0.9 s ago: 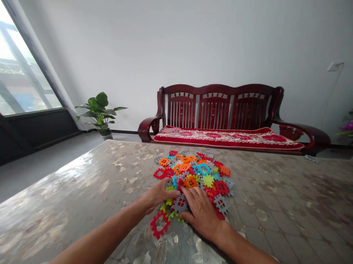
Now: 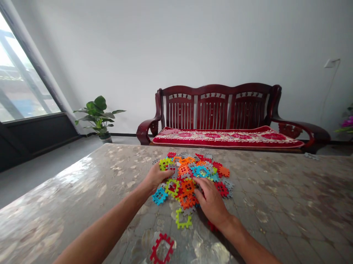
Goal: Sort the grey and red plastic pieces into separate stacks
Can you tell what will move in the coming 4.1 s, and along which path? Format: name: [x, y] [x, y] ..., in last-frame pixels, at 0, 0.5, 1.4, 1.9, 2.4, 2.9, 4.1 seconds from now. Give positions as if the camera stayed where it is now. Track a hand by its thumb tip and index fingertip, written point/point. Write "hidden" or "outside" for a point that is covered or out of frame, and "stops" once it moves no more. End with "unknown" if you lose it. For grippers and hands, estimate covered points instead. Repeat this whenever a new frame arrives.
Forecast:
red open square frame piece: [162, 249] [162, 249] [162, 246] [186, 209] [199, 228] stops
grey square window piece: hidden hidden [224, 213] [207, 208] [203, 210] [208, 196] hidden
left hand: [178, 172]/[173, 168] [178, 167]/[174, 158] outside/[167, 243] [184, 216]/[189, 201] [188, 224]/[199, 204] [186, 215]/[196, 208] [178, 170]/[185, 164]
right hand: [197, 190]/[191, 179] [207, 185]/[202, 174] [228, 224]/[219, 211] [211, 228]/[203, 193] [212, 219]/[202, 199] [219, 206]/[205, 193] [209, 168]/[202, 158]

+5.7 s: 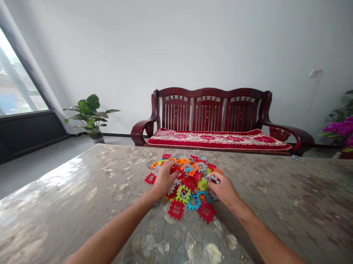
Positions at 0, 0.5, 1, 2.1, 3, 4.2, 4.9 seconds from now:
pile of colorful plastic pieces: [185, 185] [183, 186] [183, 184] [186, 186] [193, 191] [198, 193] [202, 194]
left hand: [175, 173]/[180, 169] [168, 164]/[170, 158] [154, 166]/[157, 162] [170, 157]/[173, 157] [182, 154]/[183, 153] [170, 175]/[171, 169] [183, 185]/[181, 170]
right hand: [209, 182]/[205, 179] [197, 166]/[198, 157] [212, 172]/[208, 170] [205, 166]/[200, 164] [226, 168]/[219, 167] [234, 171]/[224, 170] [224, 175]/[221, 173]

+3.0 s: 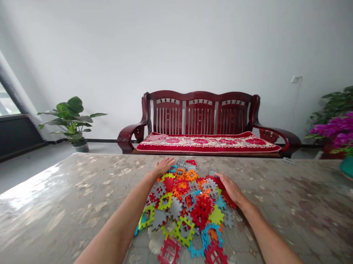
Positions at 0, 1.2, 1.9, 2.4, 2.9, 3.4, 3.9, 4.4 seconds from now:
pile of colorful plastic pieces: [185, 205] [191, 208] [194, 210] [196, 211] [196, 210] [195, 209] [194, 208] [193, 205]
left hand: [173, 161]/[175, 159] [159, 187]/[161, 179] [173, 199]/[171, 181] [186, 219]/[186, 191] [186, 218]/[185, 191] [182, 212]/[182, 188] [173, 195]/[176, 181] outside/[205, 217]
right hand: [221, 175]/[213, 175] [229, 179]/[219, 177] [218, 184]/[215, 181] [210, 188]/[210, 180] [208, 190]/[209, 176] [208, 170]/[209, 164] [205, 166]/[204, 163] [223, 196]/[227, 199]

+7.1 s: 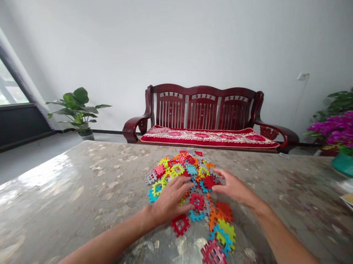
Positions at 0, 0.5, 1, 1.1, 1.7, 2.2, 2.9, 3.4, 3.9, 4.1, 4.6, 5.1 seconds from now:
pile of colorful plastic pieces: [186, 183] [184, 178] [184, 178] [184, 177] [187, 179] [185, 177] stops
red square window piece: [180, 224] [180, 224] [180, 224] [180, 224] [180, 224] [180, 224] [178, 224] [162, 208] [159, 205] [158, 208] [162, 203] [165, 204]
grey square lattice piece: hidden hidden hidden [230, 236] [230, 236] [230, 236] [230, 236] [230, 229] [226, 247] [205, 216] hidden hidden
orange triangular piece: hidden hidden hidden hidden [210, 201] [210, 201] [207, 201] [222, 229] [217, 229] [206, 203] [187, 190] [181, 192]
red square window piece: [213, 254] [212, 252] [219, 228] [221, 223] hidden hidden hidden hidden hidden hidden hidden hidden
left hand: [192, 205]/[196, 185] [199, 221]/[208, 199] [197, 210]/[209, 202] [195, 208]/[205, 204] [179, 162]/[181, 155] [182, 183]/[181, 181] [176, 221]/[178, 214] [163, 198]/[165, 183] [163, 199]/[162, 180] [165, 205]/[164, 178] [165, 209]/[166, 177] [171, 208]/[168, 177]
right hand: [212, 188]/[211, 170] [221, 263]/[209, 199] [225, 230]/[222, 211] [226, 229]/[223, 214] [199, 166]/[198, 161] [207, 173]/[205, 170] [211, 210]/[212, 203] [234, 243]/[223, 225] [226, 246]/[221, 229] [205, 217]/[205, 210] [184, 202]/[188, 191] [180, 204]/[182, 191]

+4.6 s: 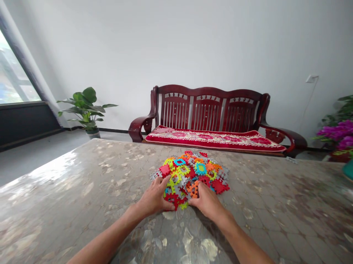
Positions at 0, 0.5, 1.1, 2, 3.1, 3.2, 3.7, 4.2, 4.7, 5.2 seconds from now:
orange triangular piece: [194, 190] [188, 192] [187, 196] hidden hidden hidden hidden hidden hidden hidden
blue square piece: hidden hidden [169, 215] [169, 215] hidden hidden hidden hidden hidden [165, 183]
left hand: [172, 209]/[172, 177] [177, 208]/[174, 177] [181, 201]/[182, 183] [189, 164]/[189, 157] [174, 214]/[178, 200] [172, 211]/[177, 201] [161, 198]/[168, 196] [160, 170]/[164, 168] [175, 160]/[179, 159] [183, 217]/[191, 187]
right hand: [190, 202]/[194, 191] [186, 204]/[188, 191] [184, 199]/[185, 191] unknown

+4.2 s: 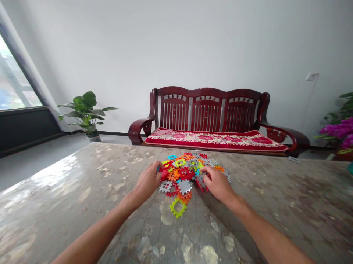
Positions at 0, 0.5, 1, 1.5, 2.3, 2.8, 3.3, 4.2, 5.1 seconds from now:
pile of colorful plastic pieces: [189, 177] [190, 178] [188, 178] [192, 177] [191, 178] [193, 179] [191, 181] [192, 184] [191, 184]
small grey plastic piece: hidden hidden hidden hidden hidden hidden [216, 165] [216, 165] [233, 169]
left hand: [158, 173]/[162, 171] [173, 162]/[177, 161] [182, 221]/[191, 190] [166, 180]/[169, 166] [168, 170]/[170, 164] [163, 165]/[167, 162] [167, 167]/[171, 162] [165, 165]/[167, 161] [163, 165]/[165, 162]
right hand: [206, 176]/[200, 172] [208, 161]/[205, 158] [218, 174]/[217, 168] [224, 171]/[222, 166] [218, 173]/[215, 167] [223, 170]/[219, 166] [211, 179]/[208, 173] [227, 171]/[223, 168] [233, 173]/[232, 163]

